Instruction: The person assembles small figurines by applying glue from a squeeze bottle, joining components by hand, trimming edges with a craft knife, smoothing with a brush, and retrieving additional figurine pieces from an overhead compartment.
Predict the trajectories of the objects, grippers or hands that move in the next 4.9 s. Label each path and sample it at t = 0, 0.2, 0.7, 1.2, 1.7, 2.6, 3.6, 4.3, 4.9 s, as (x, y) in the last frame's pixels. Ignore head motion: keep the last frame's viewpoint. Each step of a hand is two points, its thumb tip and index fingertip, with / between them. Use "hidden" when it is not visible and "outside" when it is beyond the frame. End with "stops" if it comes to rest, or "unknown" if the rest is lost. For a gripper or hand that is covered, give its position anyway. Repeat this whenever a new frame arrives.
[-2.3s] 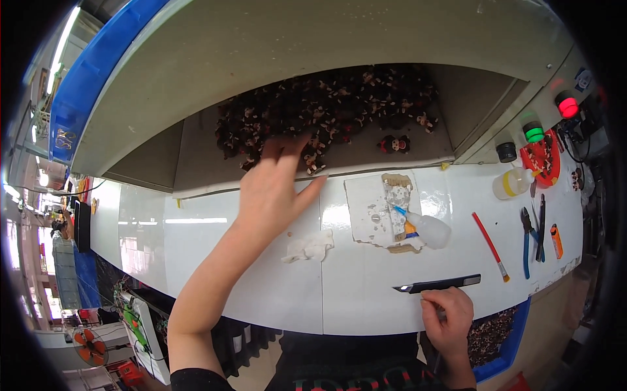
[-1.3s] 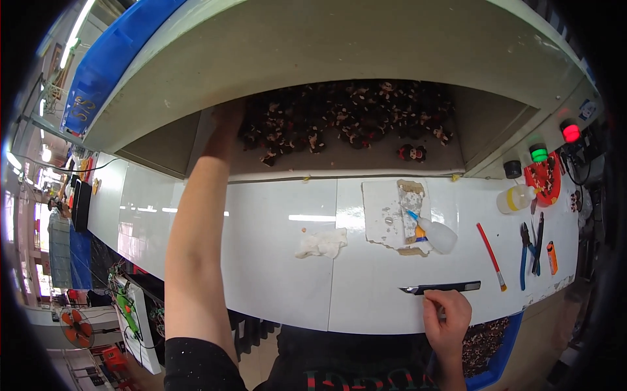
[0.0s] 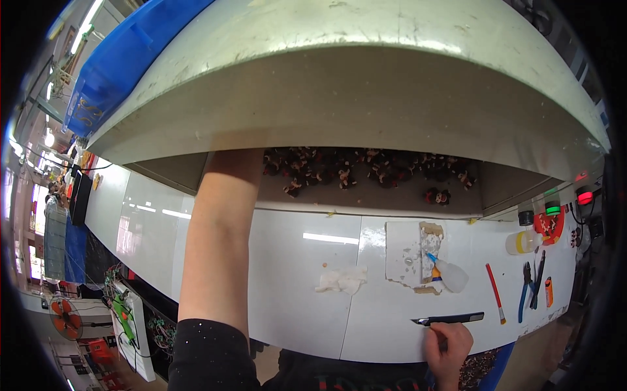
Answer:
left hand: (303, 102)/(295, 88) (321, 113)/(313, 95) (377, 148)/(366, 116) (316, 152)/(297, 121) (309, 151)/(307, 133) (347, 356)/(352, 335) (353, 358)/(359, 327) (342, 348)/(357, 327) (345, 352)/(358, 329)
right hand: (431, 332)/(435, 328) (430, 333)/(435, 329) (432, 335)/(435, 333) (427, 337)/(432, 335) (428, 341)/(432, 340) (370, 356)/(384, 342) (360, 359)/(367, 351) stops

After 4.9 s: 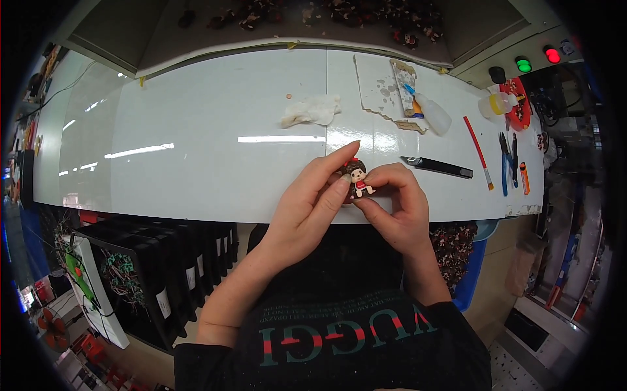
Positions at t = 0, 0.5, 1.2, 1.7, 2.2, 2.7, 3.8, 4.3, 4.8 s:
left hand: (342, 182)/(352, 148) (338, 185)/(351, 147) (336, 178)/(350, 156) (341, 180)/(353, 158) (341, 184)/(358, 158) (341, 174)/(351, 154) (342, 172)/(355, 161) (349, 167)/(361, 176) (348, 166)/(363, 177)
right hand: (357, 200)/(368, 180) (356, 199)/(367, 183) (355, 200)/(362, 184) (350, 203)/(362, 168) unknown

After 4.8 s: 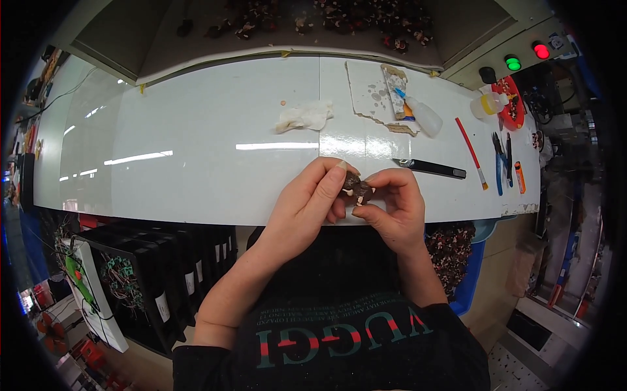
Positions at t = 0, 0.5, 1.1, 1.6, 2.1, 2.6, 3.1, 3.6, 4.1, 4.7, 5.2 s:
brown-haired doll figurine with red bow: (357, 187) (357, 186) (356, 182) (363, 189) (365, 189) (352, 182) (348, 193) (346, 195) (347, 196) (345, 194) (341, 201)
translucent glue squeeze bottle with blue nozzle: (424, 117) (424, 117) (424, 117) (424, 117) (424, 117) (424, 117) (426, 118) (437, 191) (424, 192) (424, 192) (440, 122)
left hand: (338, 167)/(354, 178) (336, 169)/(357, 174) (353, 183)/(357, 175) (377, 206)/(356, 180) (375, 201)/(358, 178) (374, 198)/(362, 172) (361, 217)/(353, 176) (355, 218)/(352, 181) stops
right hand: (349, 217)/(370, 181) (352, 210)/(369, 178) (353, 210)/(373, 177) (345, 201)/(367, 176) (346, 196)/(368, 176) (425, 169)/(438, 144) (422, 130)/(430, 117) (420, 211)/(428, 178) (402, 214)/(413, 180) (401, 211)/(412, 179) (435, 126)/(430, 118)

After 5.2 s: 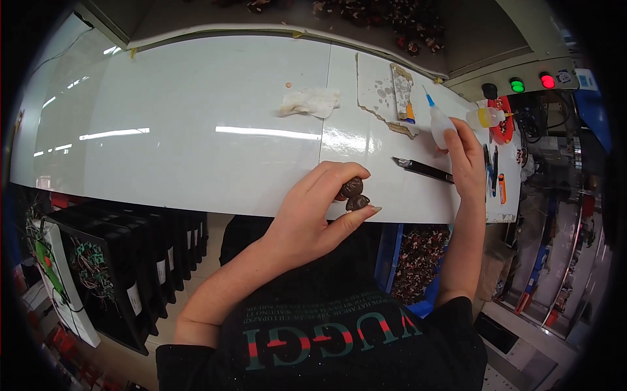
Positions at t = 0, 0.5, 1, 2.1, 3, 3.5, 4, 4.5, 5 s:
brown-haired doll figurine with red bow: (354, 194) (355, 187) (354, 181) (383, 178) (385, 181) (384, 179) (383, 181) (386, 193) (377, 200)
translucent glue squeeze bottle with blue nozzle: (441, 127) (429, 109) stops
left hand: (367, 211)/(367, 176) (367, 202)/(363, 169) (368, 195)/(359, 168) outside/(474, 237) outside/(410, 243) unknown
right hand: (443, 131)/(437, 122) (399, 196)/(412, 164) (352, 187)/(361, 170) (365, 186)/(394, 170) (371, 188)/(396, 174) (368, 187)/(395, 171) (369, 190)/(395, 174) (369, 199)/(398, 187) (360, 200)/(387, 192)

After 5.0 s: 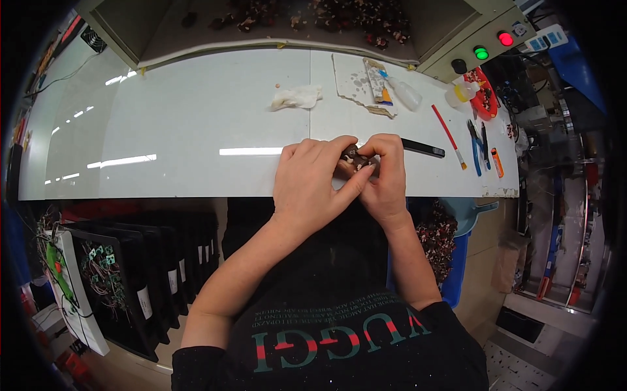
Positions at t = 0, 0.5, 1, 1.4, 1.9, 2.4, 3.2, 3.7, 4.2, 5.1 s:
brown-haired doll figurine with red bow: (246, 23) (246, 23) (246, 23) (246, 23) (246, 23) (246, 23) (246, 23) (246, 23) (318, 94) (355, 170)
left hand: (362, 173)/(351, 141) (358, 166)/(343, 143) (358, 168)/(348, 147) (367, 166)/(357, 143) (370, 168)/(362, 143) (369, 168)/(367, 140) (363, 171)/(360, 130) (264, 33)/(254, 13) (330, 96)/(330, 89) (363, 154)/(368, 140)
right hand: (344, 163)/(363, 148) (338, 162)/(355, 146) (336, 167)/(359, 149) (356, 163)/(367, 144) (362, 165)/(371, 146) (360, 166)/(373, 149) (362, 161)/(376, 140) (479, 234)/(488, 218) (396, 202)/(407, 177) (376, 175)/(378, 161)

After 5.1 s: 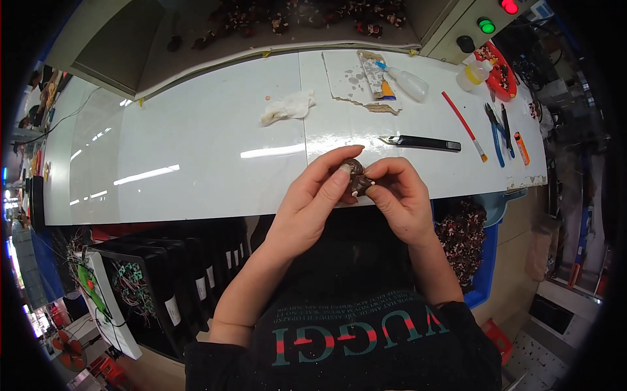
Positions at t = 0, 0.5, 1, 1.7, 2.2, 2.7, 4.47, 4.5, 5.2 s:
brown-haired doll figurine with red bow: (356, 178) (355, 179) (361, 181) (361, 182) (360, 181) (342, 182) (350, 182) stops
translucent glue squeeze bottle with blue nozzle: (409, 84) (409, 84) (409, 84) (409, 84) (409, 84) (409, 84) (402, 184) (404, 183) (378, 101)
left hand: (345, 172)/(355, 151) (334, 166)/(350, 154) (346, 166)/(360, 159) (352, 168)/(364, 159) (349, 169)/(360, 161) (370, 192)/(361, 154) (348, 203)/(340, 163) (348, 202)/(340, 163) (356, 193)/(345, 171)
right hand: (367, 191)/(370, 174) (364, 188)/(371, 169) (359, 200)/(378, 172) (358, 202)/(378, 174) (357, 203)/(376, 178) (370, 206)/(373, 178) (383, 205)/(399, 173) (385, 204)/(400, 172) (400, 126)/(401, 102)

